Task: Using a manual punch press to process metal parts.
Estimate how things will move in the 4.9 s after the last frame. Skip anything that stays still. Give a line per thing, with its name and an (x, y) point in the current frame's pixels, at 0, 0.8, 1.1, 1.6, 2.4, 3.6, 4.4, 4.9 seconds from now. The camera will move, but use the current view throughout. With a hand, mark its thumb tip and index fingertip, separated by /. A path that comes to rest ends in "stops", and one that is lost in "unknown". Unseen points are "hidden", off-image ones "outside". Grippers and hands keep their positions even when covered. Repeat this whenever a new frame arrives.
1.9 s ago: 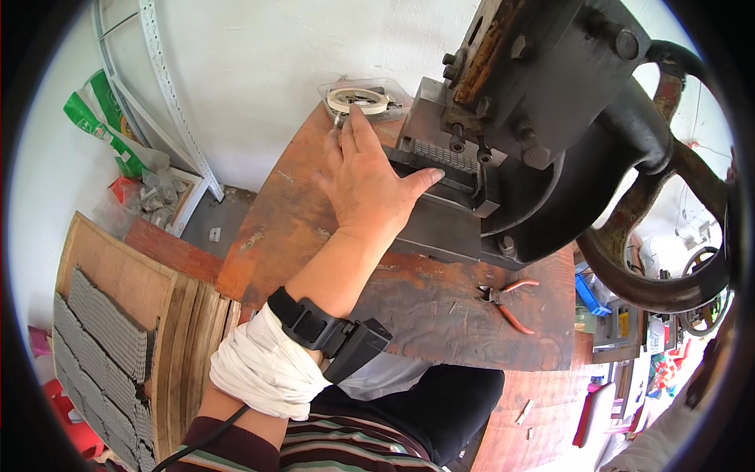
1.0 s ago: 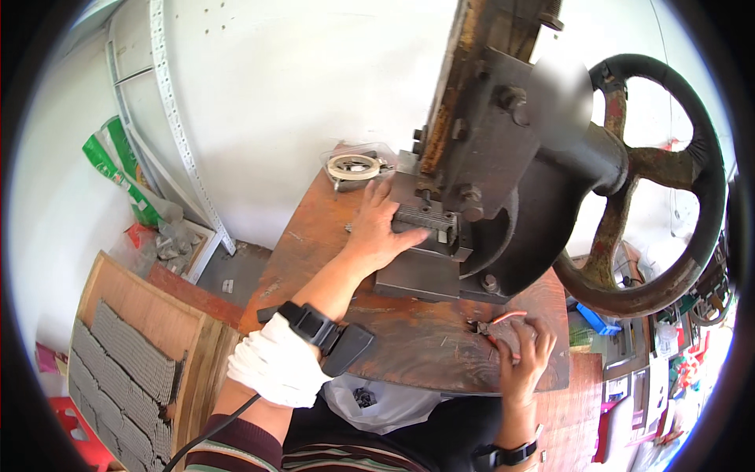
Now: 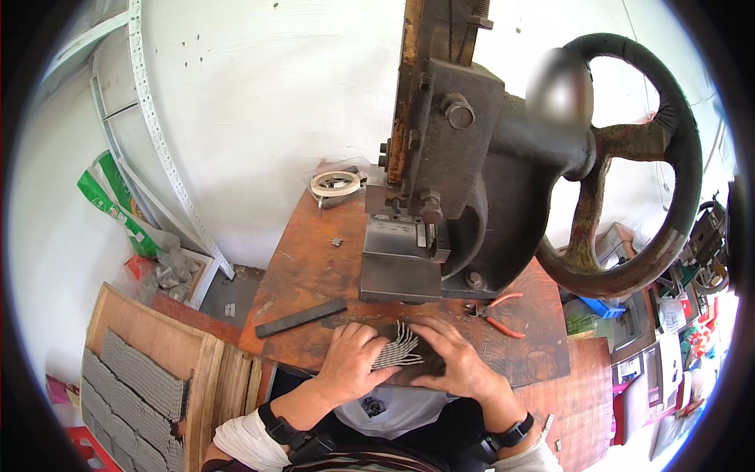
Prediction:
bundle of metal link strips: (394, 349) (363, 368) (359, 383) (373, 407) hidden hidden hidden hidden
bundle of metal link strips: hidden hidden hidden hidden (111, 337) (112, 336) (384, 334) (379, 336)
left hand: (394, 371)/(387, 344) (334, 331)/(378, 345) (332, 349)/(375, 365) (379, 403)/(367, 396) (113, 335)/(114, 330) (114, 347)/(111, 334) (377, 348)/(376, 329) (372, 354)/(374, 320)
right hand: (417, 377)/(416, 328) (456, 349)/(461, 337) (453, 350)/(458, 340) (447, 347)/(451, 336) (462, 342)/(464, 333) (464, 338)/(465, 333) (415, 362)/(423, 335) (392, 354)/(392, 318)

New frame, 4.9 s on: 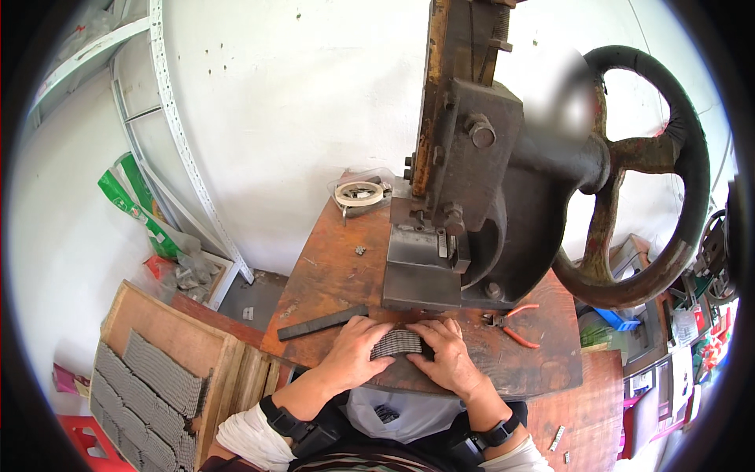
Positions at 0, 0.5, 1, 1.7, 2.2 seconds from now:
dark flat metal bar: (322, 322) (322, 322) (357, 297) (408, 257) (418, 240)
bundle of metal link strips: (399, 343) (416, 249) (422, 237) stops
left hand: (391, 361)/(394, 328) (413, 263)/(406, 236) (362, 307)/(346, 275) (404, 269)/(386, 251) (415, 249)/(392, 227)
right hand: (410, 361)/(412, 326) (431, 274)/(442, 242) (454, 251)/(455, 247) (490, 327)/(500, 313) (485, 325)/(495, 310)

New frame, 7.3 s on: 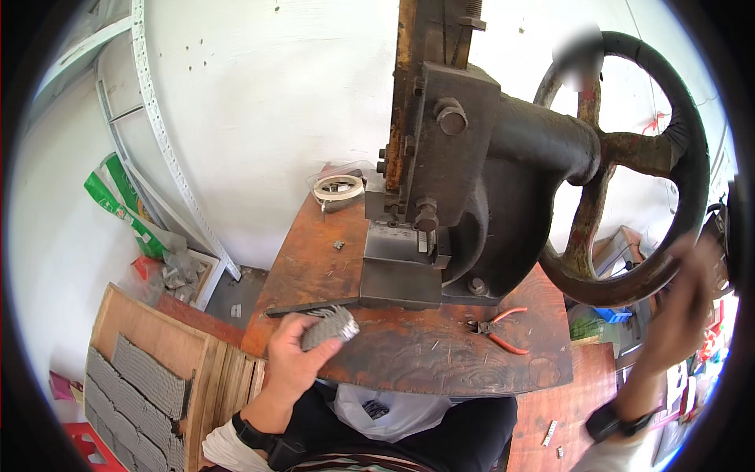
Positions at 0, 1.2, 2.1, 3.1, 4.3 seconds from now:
bundle of metal link strips: (329, 327) (356, 354) hidden hidden hidden
left hand: (338, 343)/(323, 324) (332, 318)/(380, 336) (422, 432)/(429, 418) (435, 260)/(429, 236) (426, 400)/(422, 353)
right hand: (683, 268)/(680, 246) (468, 370)/(471, 363) (463, 359)/(465, 350) (447, 345)/(448, 337) (476, 457)/(478, 452)

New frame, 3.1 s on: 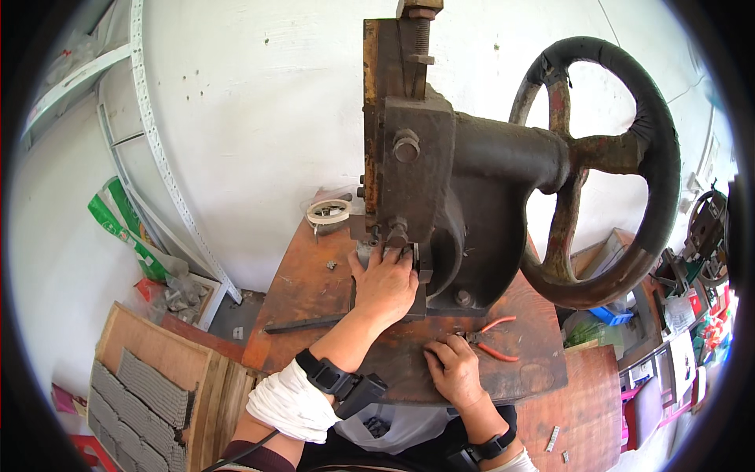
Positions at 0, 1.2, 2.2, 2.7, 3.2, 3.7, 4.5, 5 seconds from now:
roll of white masking tape: (328, 211) (328, 211) (328, 211) (328, 211) (328, 211) (336, 208) (336, 328) (305, 343)
white plastic bag: (395, 428) (395, 428) (395, 424) (384, 419) (400, 421) (374, 425) stops
left hand: (412, 273)/(405, 251) (413, 406)/(405, 362) (360, 421)/(361, 418) (337, 413)/(344, 404) (353, 445)/(367, 431) (331, 223)/(328, 217) (304, 325)/(324, 318) (294, 333)/(290, 310)
right hand: (430, 354)/(430, 345) (473, 462)/(475, 457) (444, 415)/(441, 405) (437, 430)/(429, 413) (425, 433)/(424, 417) (417, 443)/(415, 427) (368, 359)/(373, 333) (368, 350)/(371, 336)

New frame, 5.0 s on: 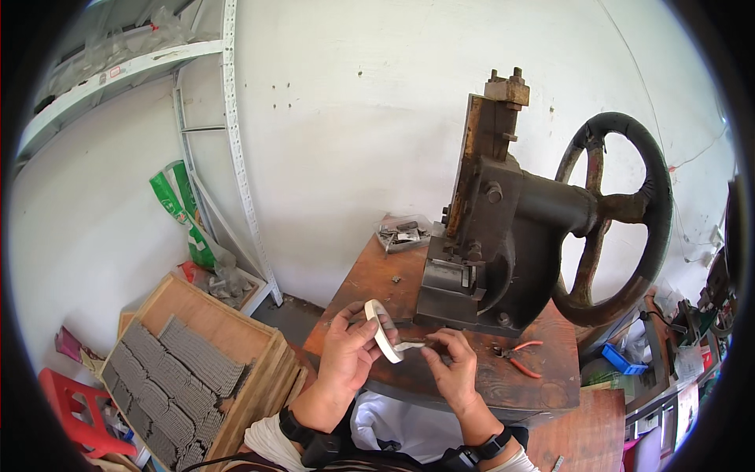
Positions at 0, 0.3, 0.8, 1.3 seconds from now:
roll of white masking tape: (382, 332) (383, 339) (417, 365) (402, 347)
left hand: (374, 322)/(369, 306) (376, 322)/(366, 310) (402, 376)/(406, 366) (416, 386)/(412, 370)
right hand: (425, 349)/(431, 336) (401, 365)/(405, 343) (434, 363)/(432, 349) (426, 371)/(432, 363)

